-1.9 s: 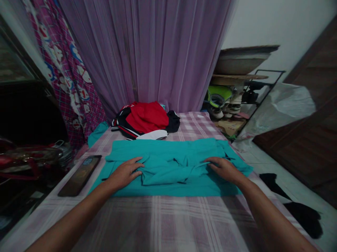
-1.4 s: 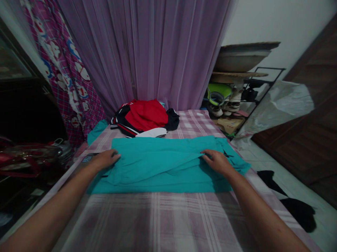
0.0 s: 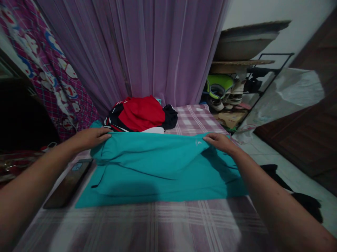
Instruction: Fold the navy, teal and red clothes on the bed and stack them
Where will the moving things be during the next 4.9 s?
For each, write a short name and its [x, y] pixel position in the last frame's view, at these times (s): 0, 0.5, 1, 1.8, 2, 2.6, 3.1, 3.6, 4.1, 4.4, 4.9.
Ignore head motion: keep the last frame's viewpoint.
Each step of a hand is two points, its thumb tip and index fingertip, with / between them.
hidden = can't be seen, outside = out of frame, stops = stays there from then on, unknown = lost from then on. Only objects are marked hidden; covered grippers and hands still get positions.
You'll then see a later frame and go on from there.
right hand: [202, 138]/[205, 143] [199, 141]/[199, 142] [203, 143]/[202, 143] [209, 140]/[208, 139] [208, 141]/[213, 142] [210, 148]/[213, 143] [201, 136]/[203, 130] [203, 134]/[202, 131] [200, 139]/[199, 139] [195, 136]/[194, 133] [178, 153]/[174, 145]

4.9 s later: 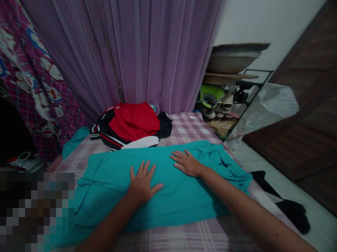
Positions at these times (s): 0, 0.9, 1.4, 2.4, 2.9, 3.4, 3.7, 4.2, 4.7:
teal long-sleeved shirt: [157, 183] [163, 182] [166, 183] [166, 183] [168, 181] [166, 183] [166, 181] [164, 182] [157, 184]
left hand: [163, 184]/[157, 166] [165, 186]/[156, 166] [118, 170]/[111, 157] [88, 170]/[89, 171] [92, 163]/[92, 162] [91, 162]/[93, 156] [117, 164]/[111, 155] [117, 164]/[110, 155] [119, 164]/[118, 155]
right hand: [175, 165]/[170, 157] [167, 162]/[165, 155] [167, 168]/[164, 160] [161, 180]/[159, 169] [161, 180]/[159, 169] [161, 180]/[159, 169] [161, 180]/[159, 169] [168, 159]/[169, 151] [209, 155]/[201, 148]

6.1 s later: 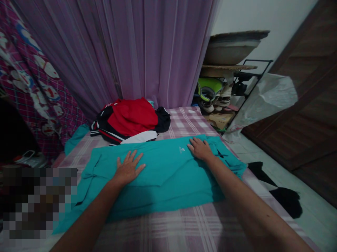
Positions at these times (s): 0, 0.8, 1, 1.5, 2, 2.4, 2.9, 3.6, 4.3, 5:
teal long-sleeved shirt: [154, 175] [162, 174] [163, 175] [165, 175] [163, 173] [163, 174] [162, 178] [162, 178] [163, 179] [163, 173]
left hand: [144, 165]/[142, 154] [146, 166]/[143, 155] [134, 161]/[133, 152] [114, 164]/[109, 154] [114, 164]/[108, 154] [115, 164]/[109, 155] [118, 136]/[102, 129] [139, 123]/[129, 113] [110, 149]/[110, 147] [104, 144]/[102, 142]
right hand: [188, 145]/[189, 139] [158, 158]/[157, 148] [156, 167]/[155, 156] [152, 159]/[152, 146] [154, 165]/[155, 154] [191, 146]/[192, 141] [179, 143]/[180, 138] [180, 145]/[180, 141] [180, 143]/[180, 140] [193, 136]/[197, 133]

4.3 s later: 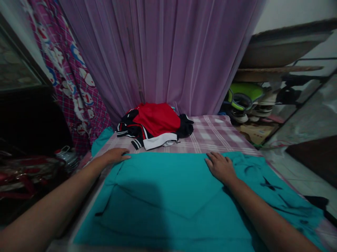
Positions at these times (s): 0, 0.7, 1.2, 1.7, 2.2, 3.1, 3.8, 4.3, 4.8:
teal long-sleeved shirt: [184, 197] [184, 190] [188, 187] [188, 185] [184, 184] [177, 182] [176, 187] stops
left hand: [131, 155]/[131, 152] [126, 149]/[125, 146] [141, 176]/[138, 162] [135, 171]/[133, 160] [134, 177]/[131, 167] [144, 181]/[141, 167] stops
right hand: [208, 158]/[207, 154] [225, 152]/[231, 148] [185, 174]/[185, 163] [171, 189]/[172, 173] [167, 203]/[168, 183] [229, 150]/[229, 144] [228, 148]/[231, 145] [201, 158]/[199, 150] [219, 154]/[224, 147]

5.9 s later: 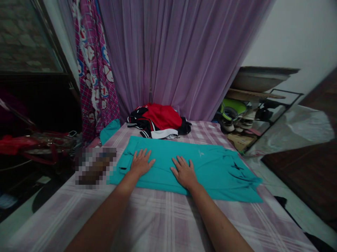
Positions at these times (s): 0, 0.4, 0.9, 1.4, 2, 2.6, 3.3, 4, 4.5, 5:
teal long-sleeved shirt: [180, 168] [180, 168] [181, 167] [177, 167] [180, 166] [200, 167] [198, 173] [179, 167] [182, 171] [183, 179]
left hand: [154, 160]/[150, 151] [130, 162]/[128, 155] [121, 170]/[116, 166] [122, 172]/[117, 173] [125, 166]/[124, 163] [191, 176]/[194, 172] [169, 144]/[163, 140] [143, 164]/[139, 169] [153, 173]/[151, 172] [160, 167]/[155, 163]
right hand: [171, 168]/[171, 159] [169, 164]/[170, 156] [140, 143]/[139, 137] [137, 147]/[134, 136] [147, 135]/[142, 128] [190, 141]/[186, 141] unknown

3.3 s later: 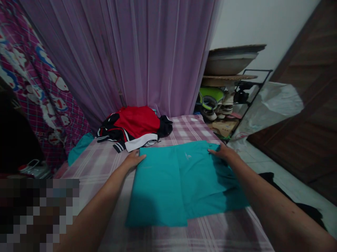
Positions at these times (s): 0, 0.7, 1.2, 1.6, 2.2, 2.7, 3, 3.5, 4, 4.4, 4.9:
teal long-sleeved shirt: [184, 182] [158, 186] [162, 190] [163, 203] [159, 193] [158, 200] [158, 200] [158, 200] [159, 214] [157, 218] outside
left hand: [146, 155]/[141, 151] [111, 196]/[109, 202] [126, 205]/[125, 200] [131, 195]/[129, 187] [128, 192]/[126, 183] [164, 214]/[161, 191] [156, 209]/[153, 187] [138, 217]/[139, 194] outside/[130, 251] outside/[125, 251] outside

